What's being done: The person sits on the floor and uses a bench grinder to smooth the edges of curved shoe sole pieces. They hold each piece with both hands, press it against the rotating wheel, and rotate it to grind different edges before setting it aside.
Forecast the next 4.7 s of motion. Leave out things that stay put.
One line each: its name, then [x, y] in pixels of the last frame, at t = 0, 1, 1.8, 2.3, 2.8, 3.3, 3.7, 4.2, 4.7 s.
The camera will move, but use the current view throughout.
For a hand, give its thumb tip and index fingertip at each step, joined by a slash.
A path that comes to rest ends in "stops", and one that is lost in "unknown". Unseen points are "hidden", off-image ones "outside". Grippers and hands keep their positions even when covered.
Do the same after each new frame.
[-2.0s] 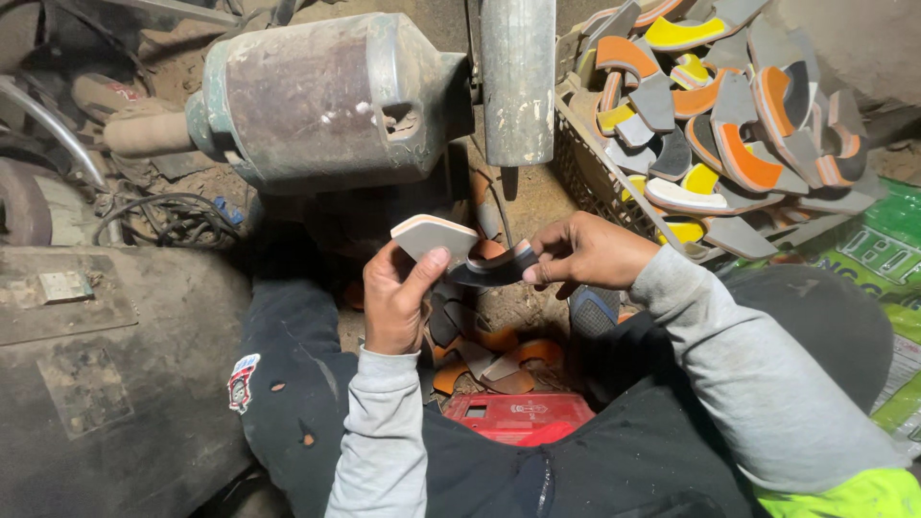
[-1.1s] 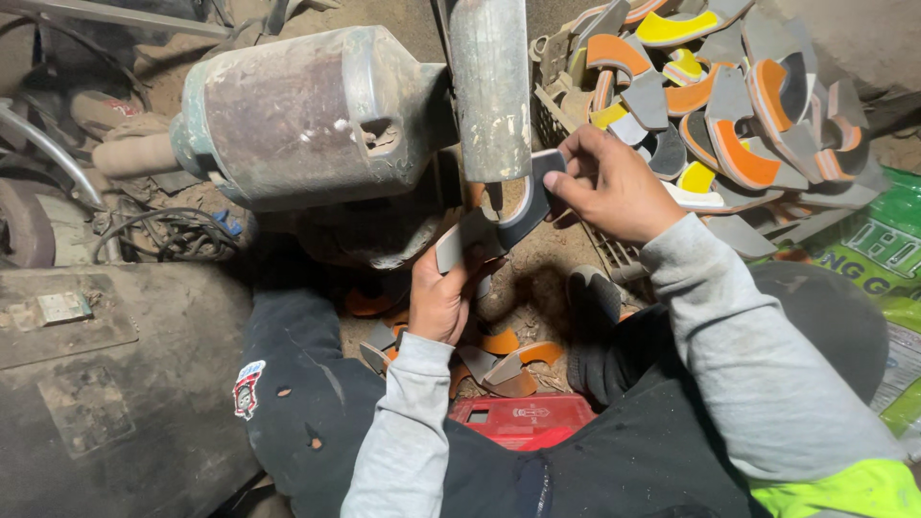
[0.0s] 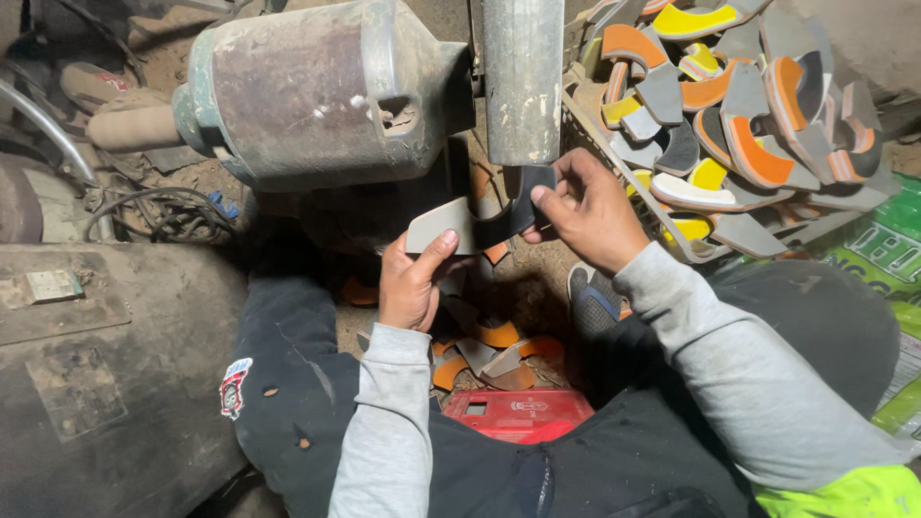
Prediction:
grey and black curved sole piece: [482, 229] [506, 207] [480, 229] [481, 236] [501, 210] [479, 226] [475, 244] [511, 234] [521, 234]
left hand: [451, 236]/[454, 218] [493, 230]/[497, 207] [454, 235]/[453, 220] [458, 244]/[459, 233] [461, 219]/[471, 207] [434, 221]/[444, 213] [447, 249]/[452, 234] [497, 297]/[491, 260] [520, 294]/[507, 262]
right hand: [536, 196]/[548, 187] [558, 150]/[566, 126] [533, 197]/[540, 182] [541, 213]/[542, 202] [553, 159]/[563, 138] [533, 197]/[542, 185] [537, 232]/[533, 220] [561, 197]/[553, 158] [559, 199]/[554, 152]

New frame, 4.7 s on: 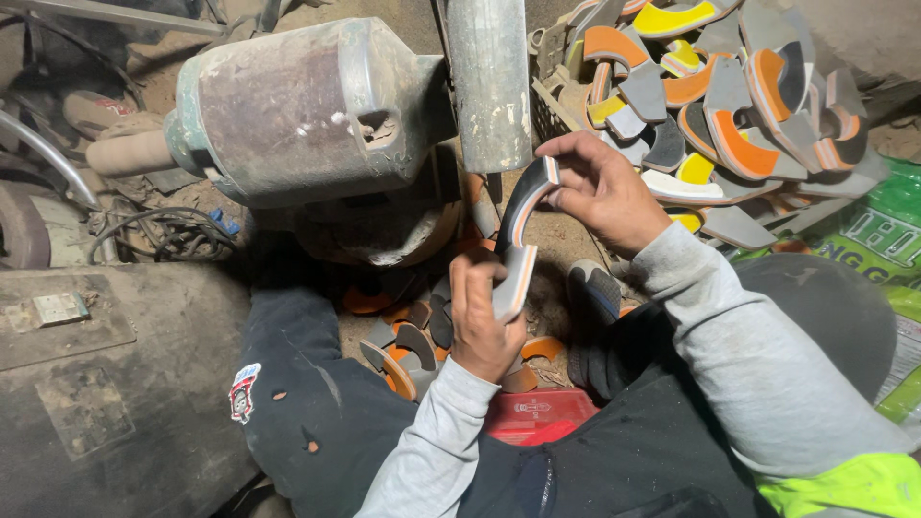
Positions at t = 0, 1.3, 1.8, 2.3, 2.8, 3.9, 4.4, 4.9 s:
grey and black curved sole piece: [512, 237] [504, 206] [503, 209] [496, 212] [488, 224] [475, 233] [478, 237] [506, 236]
left hand: [515, 296]/[500, 265] [503, 245]/[497, 225] [502, 245]/[497, 225] [485, 245]/[483, 231] [469, 252]/[468, 229] [455, 252]/[451, 236] [459, 261]/[458, 240] [509, 297]/[519, 253]
right hand: [548, 201]/[542, 156] [528, 165]/[531, 110] [526, 164]/[530, 110] [519, 175]/[529, 128] [514, 187]/[527, 144] [504, 209]/[522, 178] [509, 216]/[519, 191] [535, 218]/[533, 177]

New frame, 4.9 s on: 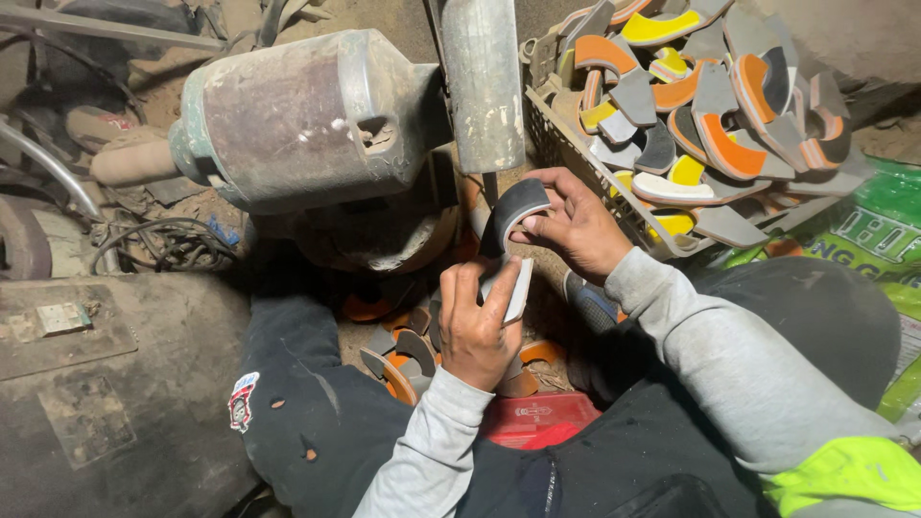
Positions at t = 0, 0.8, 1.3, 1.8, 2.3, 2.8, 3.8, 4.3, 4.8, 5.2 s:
grey and black curved sole piece: [502, 240] [470, 231] [466, 248] [466, 244] [479, 258] [491, 277] [503, 207] [494, 219] [476, 229] [472, 236]
left hand: [506, 300]/[515, 256] [439, 232]/[436, 223] [428, 241]/[424, 233] [424, 235]/[424, 231] [437, 270]/[430, 254] [447, 276]/[449, 270] [467, 238]/[496, 230] [456, 242]/[473, 234] [439, 245]/[452, 243] [431, 249]/[442, 242]
right hand: [530, 222]/[527, 183] [518, 194]/[521, 169] [516, 218]/[522, 202] [513, 218]/[520, 201] [537, 267]/[539, 233] [548, 233]/[541, 224] [542, 143]/[548, 156] [535, 158]/[541, 166] [519, 188]/[526, 185] [514, 205]/[522, 199]

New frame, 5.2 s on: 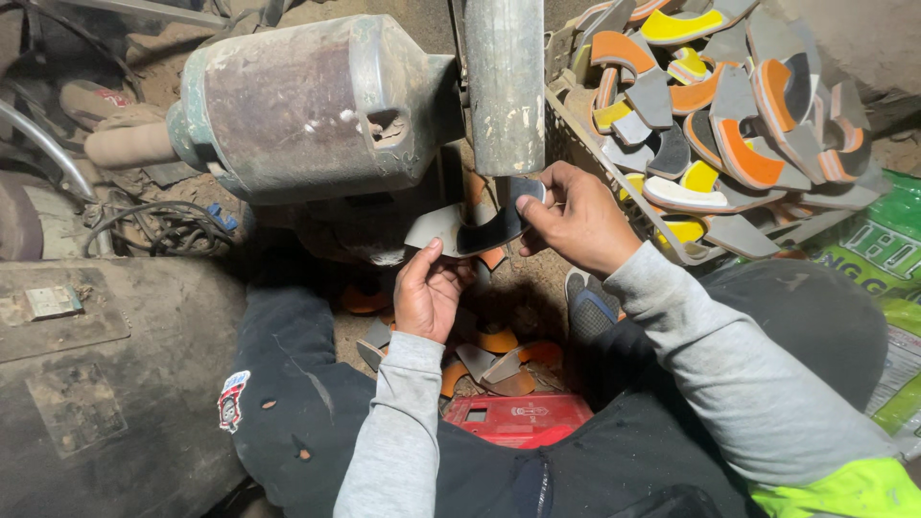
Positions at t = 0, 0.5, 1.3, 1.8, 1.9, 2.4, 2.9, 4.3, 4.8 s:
grey and black curved sole piece: [476, 233] [473, 239] [496, 273] [537, 296] [537, 295] [546, 259] [554, 261] hidden [786, 409]
left hand: [434, 244]/[446, 238] [428, 248]/[438, 244] [471, 303]/[469, 280] [533, 324]/[521, 310] [533, 322]/[520, 306] [541, 311]/[528, 278] [543, 331]/[515, 268] [514, 332]/[500, 316] [501, 321]/[491, 314]
right hand: [521, 204]/[530, 198] [520, 217]/[531, 212] [562, 257]/[555, 237] [579, 289]/[564, 262] [579, 288]/[563, 262] [577, 217]/[557, 192] [613, 194]/[581, 166] unknown

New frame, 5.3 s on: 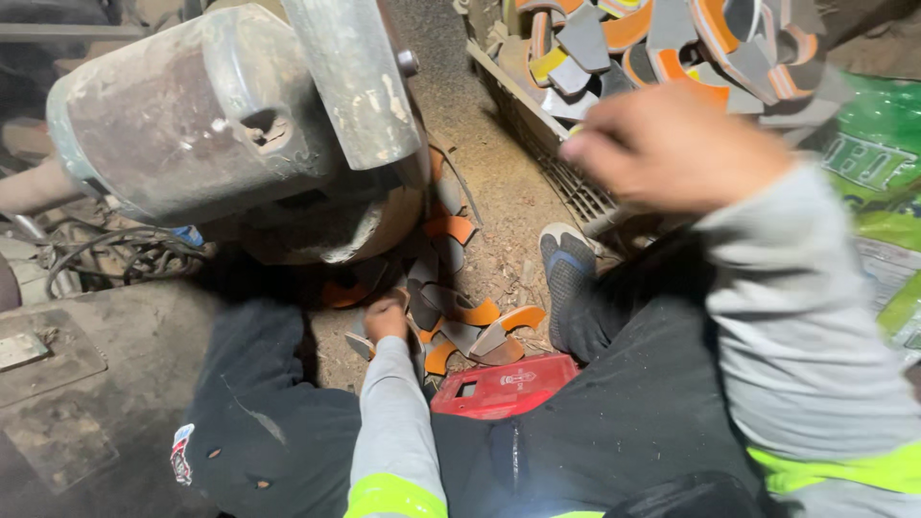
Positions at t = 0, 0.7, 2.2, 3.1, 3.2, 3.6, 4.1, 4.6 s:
left hand: [389, 293]/[396, 292] [496, 323]/[481, 306] [545, 230]/[551, 225] [547, 253]/[544, 245] [548, 251]/[544, 245] [548, 239]/[553, 231] [542, 239]/[550, 235] [550, 256]/[551, 249]
right hand: [577, 160]/[588, 156] [506, 233]/[516, 214] [453, 109]/[474, 121] [482, 133]/[484, 126] [481, 130]/[481, 126] [457, 111]/[476, 123] [460, 114]/[480, 130] [471, 135]/[482, 141]

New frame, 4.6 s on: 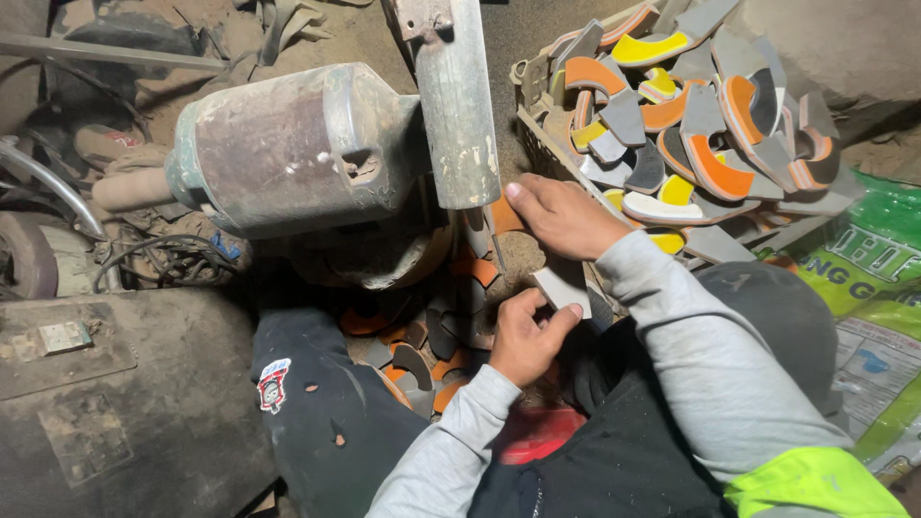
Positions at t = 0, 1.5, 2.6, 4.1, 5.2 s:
grey and orange curved sole piece: [544, 256] [540, 242] [525, 228] [509, 238] [510, 244]
left hand: [576, 307]/[576, 301] [565, 296]/[543, 268] [587, 227]/[589, 200] [538, 270]/[547, 248] [504, 239]/[534, 228]
right hand: [514, 189]/[521, 195] [517, 213]/[531, 204] [513, 229]/[506, 194] [511, 201]/[502, 174] [496, 180]/[492, 155]

